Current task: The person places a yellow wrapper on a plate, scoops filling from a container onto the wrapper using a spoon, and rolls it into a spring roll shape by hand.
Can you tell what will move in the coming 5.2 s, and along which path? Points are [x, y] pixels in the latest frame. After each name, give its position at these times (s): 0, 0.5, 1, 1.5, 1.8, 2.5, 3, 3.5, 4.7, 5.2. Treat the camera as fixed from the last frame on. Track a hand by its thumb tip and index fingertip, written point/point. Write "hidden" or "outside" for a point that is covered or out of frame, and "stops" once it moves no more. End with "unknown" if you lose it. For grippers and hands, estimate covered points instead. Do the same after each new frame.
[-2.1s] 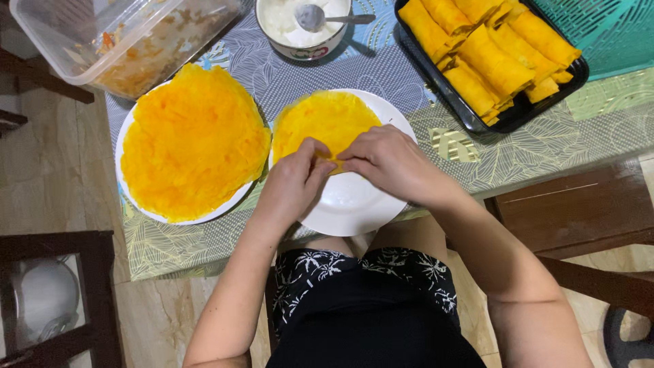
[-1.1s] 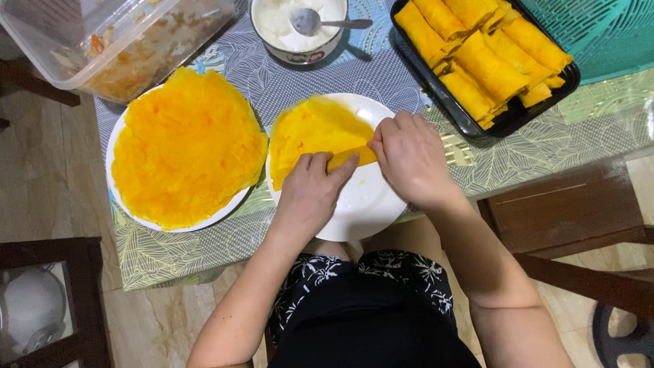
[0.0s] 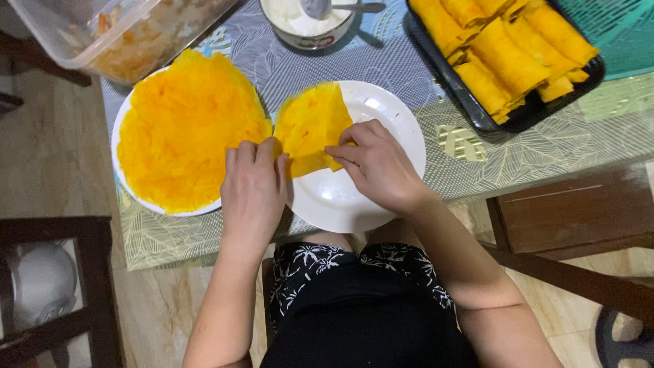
yellow spring roll wrapper: [312, 133] [322, 128] [334, 119] [339, 126] stops
metal spoon: [337, 6] [337, 6] [337, 6] [337, 6] [337, 6] [337, 6] [337, 6] [337, 6] outside [370, 108]
left hand: [293, 162]/[280, 144] [297, 153]/[284, 149] [326, 162]/[314, 121] [319, 153]/[330, 131] [315, 165]/[323, 142] [326, 140]/[323, 136] [336, 160]/[330, 142] [339, 151]/[339, 135] stops
right hand: [345, 164]/[329, 153] [346, 168]/[321, 157] [339, 162]/[336, 121] [345, 170]/[339, 156] [344, 177]/[337, 155] [346, 139]/[347, 130] [346, 162]/[345, 140] [350, 140]/[345, 139] outside [399, 152]/[403, 151]

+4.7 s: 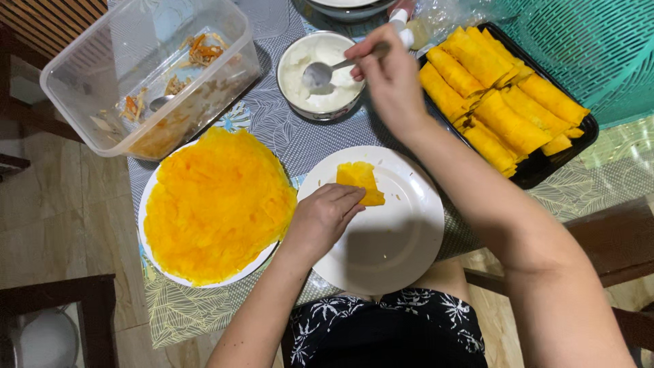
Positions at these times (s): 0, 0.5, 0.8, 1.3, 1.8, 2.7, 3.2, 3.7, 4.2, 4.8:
metal spoon: [340, 65] [393, 176] [395, 172] [395, 170] [386, 186] [386, 160] [406, 169] [413, 161] [402, 81] [353, 82]
right hand: [363, 55]/[360, 50] [423, 214]/[429, 216] [446, 183]/[463, 185] [429, 161]/[442, 155] [410, 232]/[426, 231] [417, 147]/[433, 142] [444, 151]/[461, 147] [441, 139]/[458, 139] [444, 92]/[458, 90] [372, 216]/[366, 196]

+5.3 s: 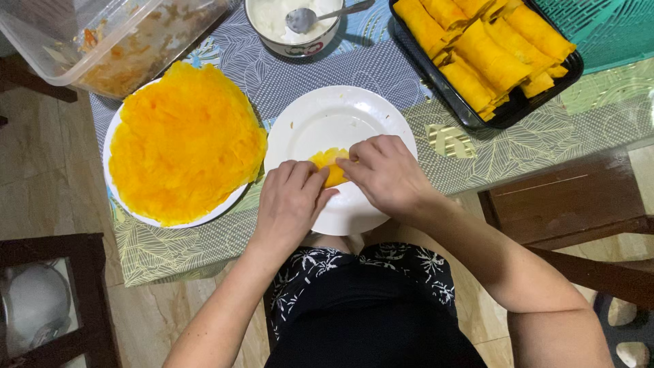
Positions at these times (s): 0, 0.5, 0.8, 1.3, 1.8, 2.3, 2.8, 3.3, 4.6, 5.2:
yellow spring roll wrapper: [331, 169] [327, 163] [325, 156] [328, 158] [361, 157] [380, 148] [388, 157] [554, 37] [529, 27] [529, 27]
yellow spring roll wrapper: [186, 144] [186, 144] [186, 144] [186, 144] [186, 144] [186, 144] [186, 144] [186, 144] [167, 135] [40, 178]
left hand: [333, 189]/[325, 171] [323, 172]/[316, 164] [320, 172]/[312, 150] [322, 168]/[320, 139] [345, 176]/[353, 143] [366, 165]/[368, 137] [378, 178]/[381, 145] [394, 157]/[405, 128] [235, 189]/[191, 140] [18, 194]/outside
right hand: [349, 180]/[339, 165] [343, 162]/[331, 150] [333, 152]/[324, 143] [333, 171]/[328, 147] [387, 174]/[382, 151] [428, 181]/[421, 166] [429, 165]/[399, 157] [564, 62]/[601, 21] [201, 106]/[197, 54] [224, 190]/[225, 184]

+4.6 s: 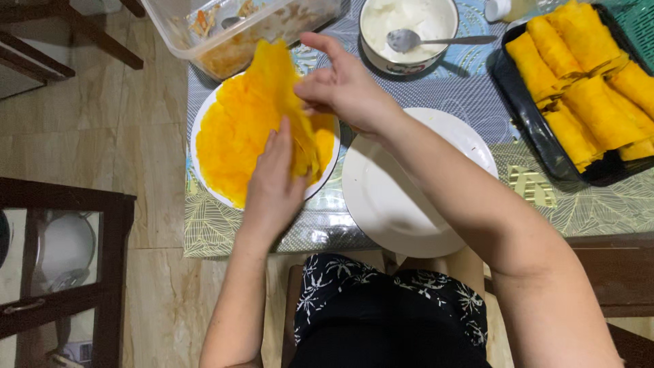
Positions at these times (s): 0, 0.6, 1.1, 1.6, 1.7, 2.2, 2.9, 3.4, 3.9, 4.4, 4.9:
yellow spring roll wrapper: [268, 112] [152, 129] [140, 133] [155, 92] [238, 129] [302, 172] stops
yellow spring roll wrapper: [319, 138] [319, 138] [266, 134] [394, 149] [418, 157] [413, 149] [403, 168] [414, 179] [408, 178] [405, 172] [405, 172]
clear plastic container: [240, 18] [240, 18] [240, 18] [240, 18] [240, 18] [240, 18] [240, 18] [240, 18] outside [196, 91] [232, 91]
metal spoon: [243, 20] [243, 20] [243, 20] [243, 20] [243, 20] [243, 20] [243, 20] [243, 20] [243, 20] [266, 103] [272, 122]
left hand: [314, 176]/[286, 121] [133, 139]/[122, 112] [117, 146]/[107, 120] [190, 143]/[190, 100] [273, 158]/[288, 116] [358, 150]/[369, 122] [404, 238]/[425, 186] [168, 25]/[130, 27] [155, 22]/outside [158, 187]/[90, 158] [180, 183]/[131, 149]
right hand: [303, 91]/[306, 43] [300, 176]/[300, 170] [290, 171]/[291, 169] [376, 39]/[365, 44] [402, 44]/[387, 52] [477, 68]/[453, 70] [438, 182]/[424, 162] [410, 101]/[400, 78] [392, 113]/[374, 91] [302, 62]/[304, 61] [307, 106]/[302, 97]

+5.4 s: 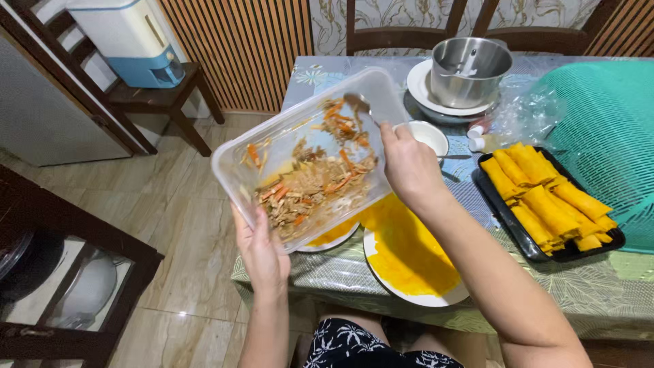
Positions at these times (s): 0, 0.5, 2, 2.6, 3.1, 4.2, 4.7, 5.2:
clear plastic container: [315, 156] [322, 152] [338, 143] [337, 147] [363, 159] [358, 152] [352, 159] [365, 160]
metal spoon: [370, 117] [388, 160] [343, 181] [370, 174] [454, 246] [366, 194] [407, 191] [473, 227]
portion of shredded filling: hidden hidden [317, 197] [337, 187] [416, 262] [415, 271] stops
left hand: [261, 212]/[235, 189] [271, 209]/[247, 183] [285, 204]/[259, 180] [281, 205]/[251, 181] [282, 200]/[245, 181] [299, 208]/[267, 183] [292, 210]/[260, 186] [278, 200]/[243, 182]
right hand: [395, 152]/[386, 127] [413, 165]/[401, 148] [362, 188]/[348, 184] [393, 182]/[381, 177] [478, 265]/[459, 254] [382, 208]/[372, 201] [422, 203]/[413, 196] [500, 255]/[482, 242]

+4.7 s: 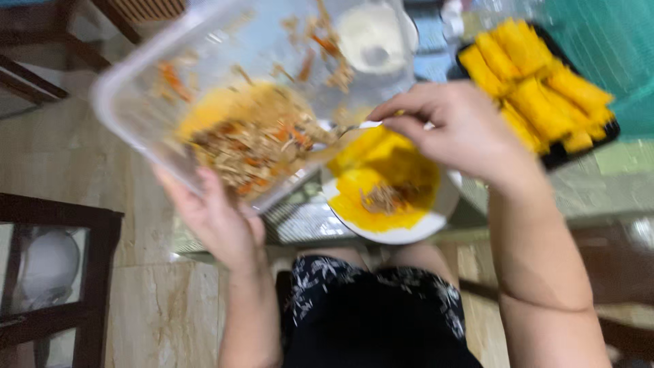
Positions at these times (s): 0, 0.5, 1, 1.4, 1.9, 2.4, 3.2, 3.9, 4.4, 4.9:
yellow spring roll wrapper: [385, 179] [385, 179] [385, 179] [385, 179] [385, 179] [385, 179] [385, 179] [385, 179] [386, 150] [384, 146]
clear plastic container: [253, 87] [273, 87] [203, 33] outside [253, 14] stops
metal spoon: [353, 129] [440, 158] [274, 54] hidden hidden hidden hidden hidden hidden hidden
portion of shredded filling: [392, 197] [392, 197] [392, 197] [392, 197] [392, 197] [392, 197] [390, 196] [387, 192] [385, 193] [384, 181]
left hand: [211, 168]/[149, 146] [186, 159]/[124, 144] [151, 102]/[90, 74] [144, 28]/[118, 1] outside [368, 176]/[376, 162] [380, 187]/[379, 183] [376, 191]/[377, 175] [390, 231]/[383, 208] [375, 191]/[368, 188]
right hand: [385, 124]/[373, 115] [488, 169]/[466, 157] [309, 59]/[281, 39] [338, 88]/[321, 39] [432, 135]/[425, 118] [426, 178]/[424, 171] [427, 192]/[422, 189] [411, 197]/[409, 188] [413, 198]/[418, 191] [402, 187]/[407, 177]

